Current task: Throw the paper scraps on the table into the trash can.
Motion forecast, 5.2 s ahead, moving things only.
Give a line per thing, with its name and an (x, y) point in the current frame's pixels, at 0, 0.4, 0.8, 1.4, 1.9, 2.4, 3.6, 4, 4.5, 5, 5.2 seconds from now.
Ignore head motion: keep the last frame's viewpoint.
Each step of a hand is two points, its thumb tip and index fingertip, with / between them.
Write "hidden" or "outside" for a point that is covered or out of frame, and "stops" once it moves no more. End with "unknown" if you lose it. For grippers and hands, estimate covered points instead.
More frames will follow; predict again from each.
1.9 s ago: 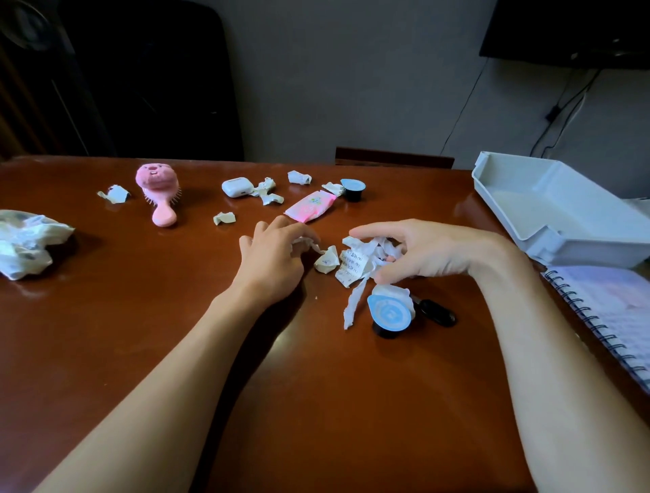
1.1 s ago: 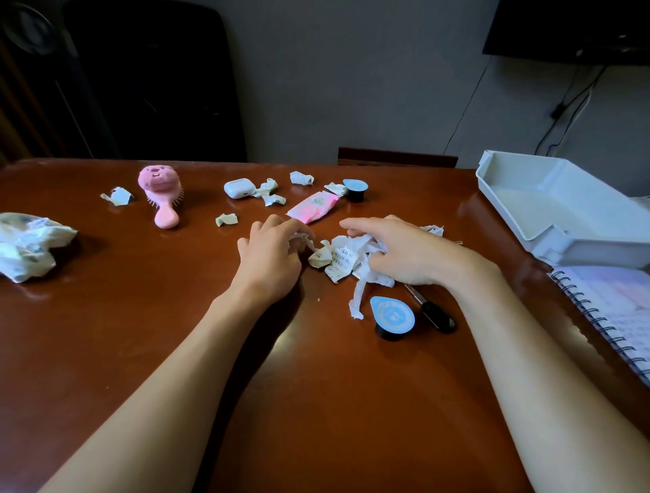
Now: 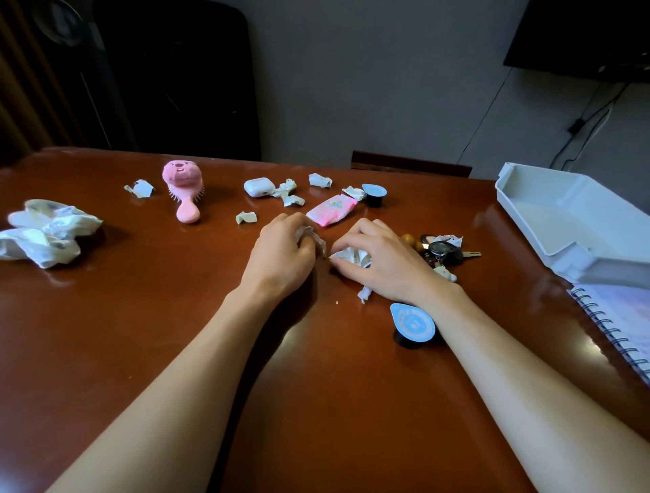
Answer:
bunch of white paper scraps: (354, 259) (364, 251) (372, 248) (372, 229) (261, 271) outside outside outside outside outside outside
thin crumpled paper scrap: (313, 238) (317, 239) (317, 243) (300, 265) (184, 309) outside outside outside outside outside outside
left hand: (304, 233)/(315, 225) (315, 232)/(319, 227) (316, 236)/(320, 228) (301, 260)/(307, 248) (187, 304)/(196, 282) outside unknown
right hand: (333, 260)/(330, 251) (342, 244)/(347, 246) (344, 233)/(357, 245) (346, 210)/(358, 228) (216, 248)/(239, 275) outside unknown

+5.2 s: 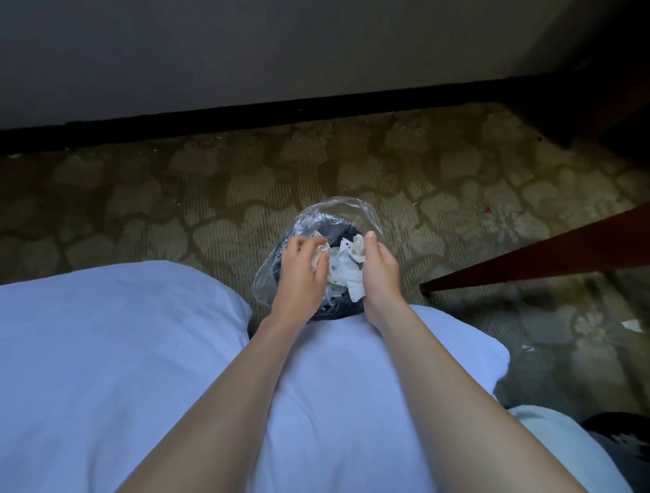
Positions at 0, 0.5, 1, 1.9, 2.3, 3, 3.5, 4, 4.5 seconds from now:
left hand: (326, 252)/(328, 242) (328, 262)/(328, 245) (329, 269)/(331, 255) (477, 353)/(475, 318) outside unknown
right hand: (365, 234)/(348, 251) (362, 244)/(346, 242) (373, 256)/(353, 259) (581, 384)/(545, 338) outside unknown

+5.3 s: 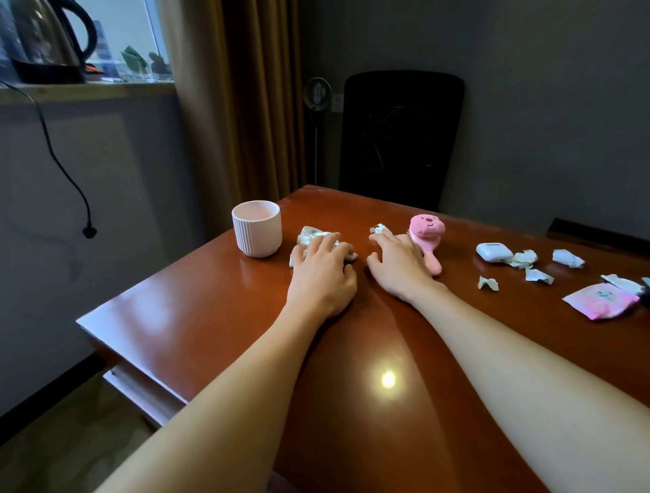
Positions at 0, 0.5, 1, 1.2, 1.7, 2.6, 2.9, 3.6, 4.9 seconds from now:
white paper scrap: (379, 230) (386, 255) (446, 310) (473, 312) (498, 299) (498, 279) (497, 287) (495, 283) hidden
crumpled white paper scraps: (529, 265) (529, 265) (529, 265) (529, 265) (529, 265) (531, 277) (533, 277) (533, 277) (530, 285)
rolled white paper scrap: (568, 258) (568, 258) (568, 258) (568, 258) (568, 258) (568, 258) (560, 259) (542, 262) hidden
left hand: (349, 261)/(354, 248) (364, 278)/(375, 253) (439, 352)/(453, 311) (476, 348)/(480, 324) (510, 308)/(506, 282) (500, 290)/(503, 283) (505, 291)/(507, 274) (502, 291)/(506, 270) (507, 296)/(510, 285)
right hand: (373, 252)/(373, 234) (392, 282)/(383, 267) (463, 342)/(443, 326) (513, 346)/(482, 333) (560, 296)/(542, 277) (537, 287)/(523, 271) (561, 270)/(555, 250) (545, 269)/(539, 247) (524, 296)/(521, 257)

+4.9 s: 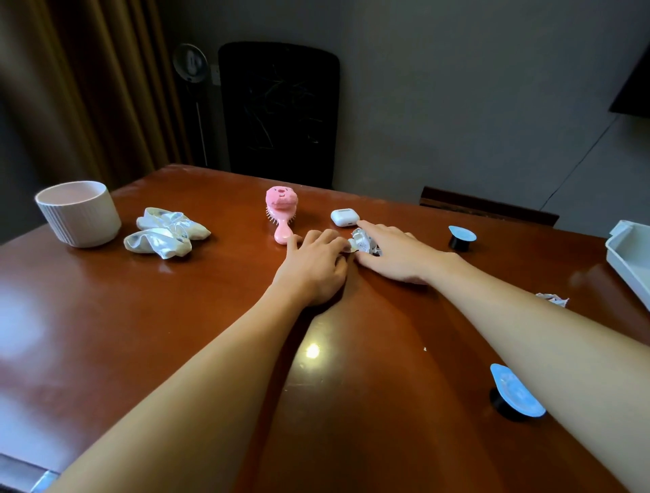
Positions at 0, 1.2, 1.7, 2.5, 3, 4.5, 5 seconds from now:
white paper scrap: hidden (313, 295) (312, 294) (314, 309) (377, 308) (483, 303) (471, 299)
crumpled white paper scraps: (364, 242) (343, 294) (348, 292) (360, 307) (451, 292) (566, 291) (579, 278)
printed paper scrap: (552, 299) (552, 299) (552, 299) (552, 299) (552, 299) (541, 298) (553, 280)
left hand: (342, 253)/(350, 244) (317, 292)/(305, 281) (314, 294)/(307, 277) (314, 312)/(320, 298) (382, 309)/(380, 297) (487, 301)/(479, 297) (472, 297)/(464, 294)
right hand: (356, 251)/(357, 218) (339, 301)/(332, 283) (339, 296)/(342, 280) (348, 305)/(358, 307) (450, 292)/(436, 267) (564, 306)/(564, 313) (563, 285)/(578, 304)

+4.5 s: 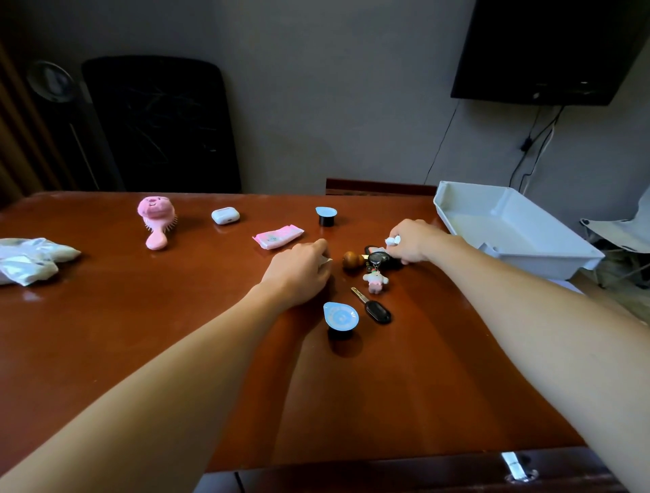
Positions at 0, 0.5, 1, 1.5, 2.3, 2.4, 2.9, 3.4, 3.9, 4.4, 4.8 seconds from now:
white paper scrap: (327, 261) (314, 259) (223, 274) (17, 335) outside outside outside outside outside hidden hidden
crumpled white paper scraps: (393, 240) (391, 228) (295, 243) (139, 286) outside outside outside outside outside hidden hidden
printed paper scrap: (378, 249) (375, 233) (275, 252) (112, 301) outside outside outside outside outside hidden hidden
left hand: (328, 259)/(325, 258) (313, 258)/(310, 257) (228, 275)/(222, 268) (35, 330)/(22, 327) outside outside outside outside outside outside outside
right hand: (391, 252)/(395, 257) (381, 235)/(392, 247) (281, 251)/(284, 256) (118, 297)/(128, 304) outside outside outside outside outside outside outside

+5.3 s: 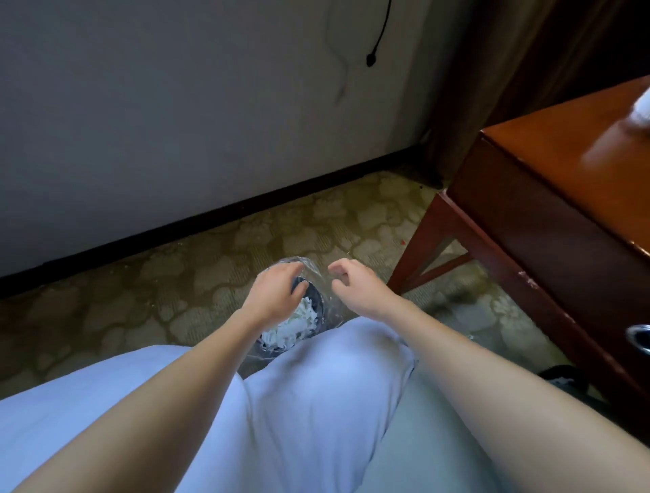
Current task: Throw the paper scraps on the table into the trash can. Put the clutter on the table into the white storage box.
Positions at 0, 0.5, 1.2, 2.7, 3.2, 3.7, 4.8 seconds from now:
left hand: (305, 281)/(303, 271) (362, 252)/(363, 227) (615, 224)/(623, 188) outside outside outside outside
right hand: (334, 280)/(329, 267) (426, 240)/(413, 218) outside outside outside outside outside

